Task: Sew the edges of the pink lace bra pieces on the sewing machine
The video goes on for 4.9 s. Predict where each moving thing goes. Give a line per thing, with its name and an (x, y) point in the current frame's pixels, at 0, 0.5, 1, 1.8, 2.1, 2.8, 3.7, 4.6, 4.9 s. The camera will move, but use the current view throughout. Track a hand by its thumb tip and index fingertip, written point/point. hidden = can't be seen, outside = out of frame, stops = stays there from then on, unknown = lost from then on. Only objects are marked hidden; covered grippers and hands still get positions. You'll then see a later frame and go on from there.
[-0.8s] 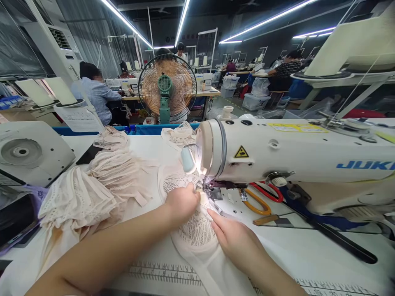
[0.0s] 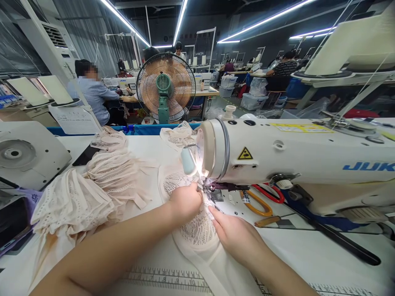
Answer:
pink lace bra piece: (193, 219) (194, 219) (193, 217) (194, 207) (192, 197) (190, 186) stops
left hand: (192, 206)/(195, 202) (200, 208)/(205, 200) (197, 203)/(201, 192) (189, 227)/(189, 191) (185, 210)/(188, 181) (191, 212)/(194, 194) (217, 238)/(208, 205) (215, 229)/(208, 200) (214, 250)/(213, 244)
right hand: (218, 220)/(208, 207) (217, 220)/(208, 207) (215, 216)/(208, 204) (224, 232)/(209, 217) (222, 225)/(207, 204) (231, 236)/(213, 221) (236, 252)/(217, 248) (240, 253)/(221, 248) (248, 261)/(228, 257)

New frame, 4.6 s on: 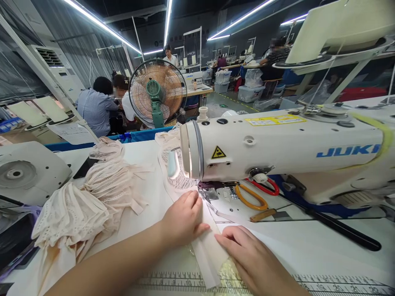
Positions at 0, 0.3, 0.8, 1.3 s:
pink lace bra piece: (185, 184) (185, 187) (184, 184) (181, 172)
left hand: (209, 228)/(202, 200) (208, 249)/(208, 244) (209, 255)/(209, 241) (202, 225)/(200, 225)
right hand: (234, 250)/(216, 246) (241, 258)/(222, 256) (241, 251)/(220, 247) (231, 237)/(209, 222)

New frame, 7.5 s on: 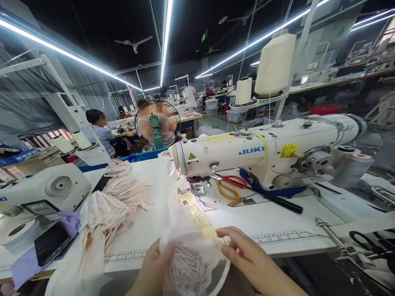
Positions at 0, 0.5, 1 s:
left hand: (175, 241)/(179, 237) (189, 253)/(192, 263) (197, 247)/(191, 260)
right hand: (219, 249)/(215, 252) (199, 253)/(215, 260) (200, 246)/(214, 253)

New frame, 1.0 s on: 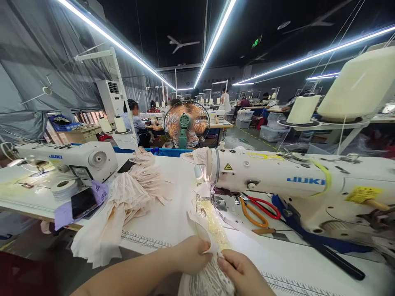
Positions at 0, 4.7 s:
pink lace bra piece: (205, 265) (203, 235)
left hand: (215, 256)/(206, 267) (220, 229)/(218, 212)
right hand: (217, 256)/(232, 270) (226, 242)/(218, 237)

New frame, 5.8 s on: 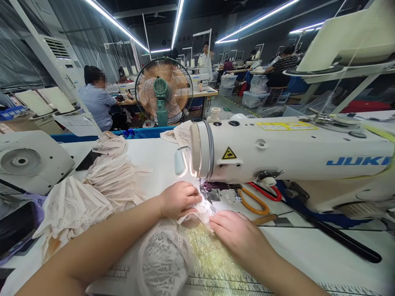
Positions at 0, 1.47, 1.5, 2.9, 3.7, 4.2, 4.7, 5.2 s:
pink lace bra piece: (176, 234) (169, 223) (168, 223) (169, 216) (170, 218) (172, 221) (172, 214) (171, 213)
left hand: (199, 213)/(203, 201) (199, 201)/(196, 202) (199, 200)/(195, 201) (193, 191)/(195, 194) (196, 205)/(200, 206) (194, 210)/(202, 207) (191, 199)/(200, 199) (189, 195)/(199, 197)
right hand: (220, 226)/(210, 229) (221, 229)/(205, 217) (221, 228)/(205, 217) (213, 207)/(202, 198) (217, 214)/(202, 201) (225, 220)/(207, 204) (224, 222)/(207, 207) (223, 221)/(208, 207)

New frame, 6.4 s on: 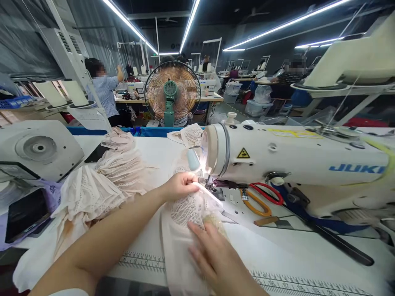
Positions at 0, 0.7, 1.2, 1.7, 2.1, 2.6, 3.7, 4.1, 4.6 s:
pink lace bra piece: (186, 210) (195, 222) (195, 221) (195, 220) (196, 220) (196, 218) (195, 206) (195, 200) (194, 189)
left hand: (197, 185)/(192, 189) (188, 220)/(201, 198) (198, 208)/(196, 212) (209, 214)/(207, 204) (209, 210)/(207, 199) (208, 207)/(207, 197) (191, 223)/(191, 187) (187, 211)/(191, 181) (185, 194)/(190, 174)
right hand: (196, 244)/(188, 226) (225, 228)/(210, 214) (220, 228)/(210, 214) (219, 225)/(210, 211) (221, 220)/(211, 207) (219, 217)/(211, 203) (223, 223)/(211, 211) (225, 223)/(211, 202) (226, 226)/(210, 200)

